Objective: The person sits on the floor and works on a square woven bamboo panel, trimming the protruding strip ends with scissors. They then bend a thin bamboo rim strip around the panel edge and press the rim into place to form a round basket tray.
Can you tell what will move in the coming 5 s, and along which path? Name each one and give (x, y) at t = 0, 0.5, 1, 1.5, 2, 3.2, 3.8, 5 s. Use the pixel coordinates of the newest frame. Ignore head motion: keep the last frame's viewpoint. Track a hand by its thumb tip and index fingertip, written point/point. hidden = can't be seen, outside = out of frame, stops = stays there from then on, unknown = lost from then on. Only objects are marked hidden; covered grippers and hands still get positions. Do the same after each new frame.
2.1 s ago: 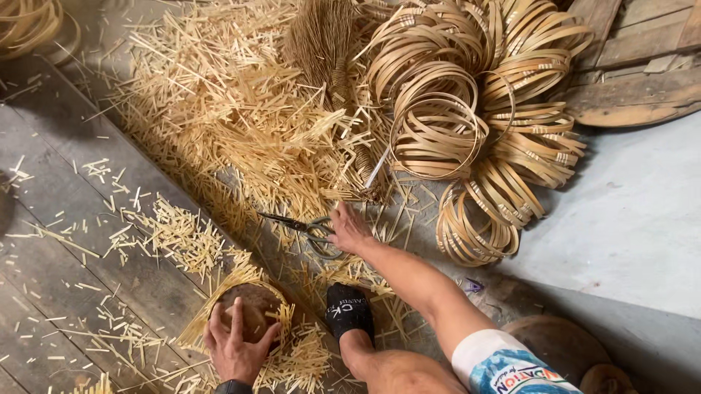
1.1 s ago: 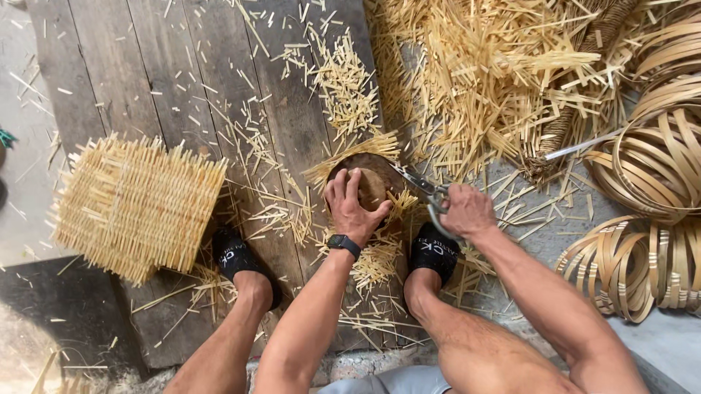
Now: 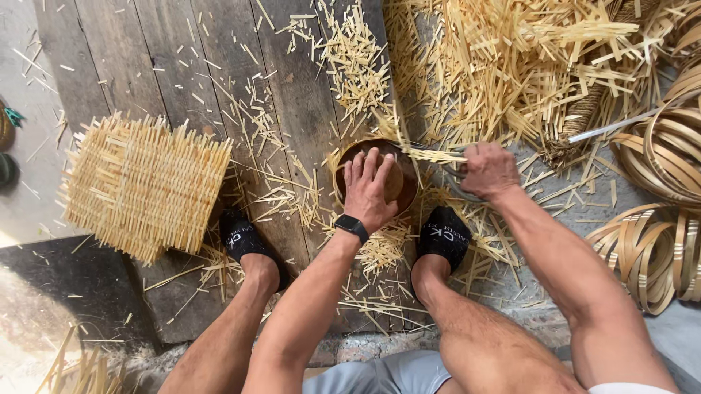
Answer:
large metal scissors: (447, 160) (441, 153) (436, 160) (435, 157) (422, 154) (476, 130) (497, 134) (497, 134)
round dark wooden mold: (378, 177) (374, 177) (379, 182) (379, 181) (379, 186) (372, 187) (362, 206) (358, 194)
round woven bamboo tray: (377, 176) (372, 176) (377, 179) (376, 179) (376, 183) (368, 188) (382, 211) (382, 209)
left hand: (392, 202)/(389, 154) (398, 202)/(377, 158) (405, 200)/(370, 159) (401, 205)/(386, 159) (379, 216)/(402, 176) (373, 221)/(392, 180) (359, 161)/(352, 157) (345, 226)/(345, 223)
right hand: (458, 157)/(472, 161) (460, 151)/(477, 159) (457, 165)/(471, 162) (446, 164)/(468, 160) (457, 154)/(460, 155) (483, 152)/(499, 141) (393, 186)/(400, 185) (397, 216)/(395, 218)

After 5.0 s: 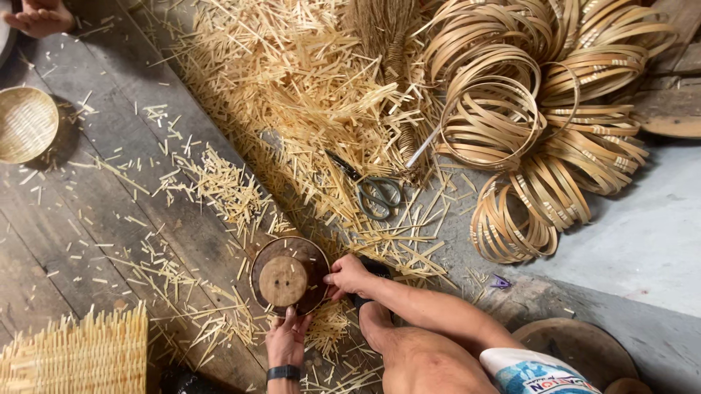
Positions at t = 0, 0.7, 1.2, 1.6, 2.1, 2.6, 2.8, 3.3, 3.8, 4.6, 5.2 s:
round dark wooden mold: (288, 277) (308, 273) (311, 265) (325, 243) (318, 245) (275, 260) (275, 261) (264, 262) hidden hidden hidden
round woven bamboo tray: (290, 277) (267, 264) (240, 279) (263, 307) (66, 111) stops
square woven bamboo panel: (82, 356) (82, 356) (82, 356) (82, 356) (82, 356) (82, 356) (65, 361) (115, 295) (261, 268) stops
thin bamboo rim hoop: (490, 120) (490, 120) (490, 120) (490, 120) (490, 120) (490, 120) (490, 120) (490, 120) (490, 120) (505, 109) (381, 159)
left hand: (289, 311)/(289, 309) (281, 272)/(271, 256) (210, 292)/(231, 286) (263, 322)/(267, 320) (291, 236)/(299, 245) (180, 307)/(159, 295) (149, 355)/(122, 361) (183, 323)/(171, 307) (241, 289)/(222, 294) (200, 320)/(170, 331) (252, 270)/(234, 263)
right hand: (325, 277)/(326, 279) (293, 289)/(307, 246) (324, 261)/(307, 243) (337, 243)/(322, 229) (336, 240)/(318, 235) (306, 252)/(308, 241) (312, 249)/(309, 250) (309, 230)/(304, 237) (308, 242)/(310, 235) (473, 158)/(484, 146) (399, 183)/(395, 171)

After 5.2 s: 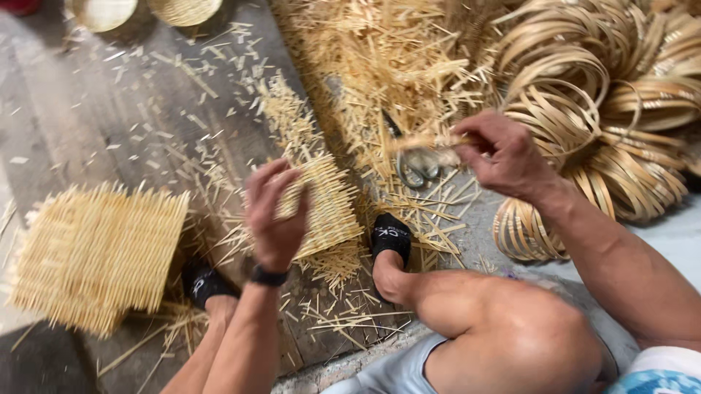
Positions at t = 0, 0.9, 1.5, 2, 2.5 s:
thin bamboo rim hoop: (429, 142) (355, 197) (336, 235) (324, 220) (315, 204)
left hand: (308, 188)/(298, 174) (209, 170)/(240, 171) (237, 172)/(243, 191) (230, 181)/(247, 182) (269, 213)/(261, 206)
right hand: (460, 149)/(460, 138) (323, 128)/(318, 143) (330, 145)/(336, 169) (332, 152)/(334, 166) (338, 185)/(338, 180)

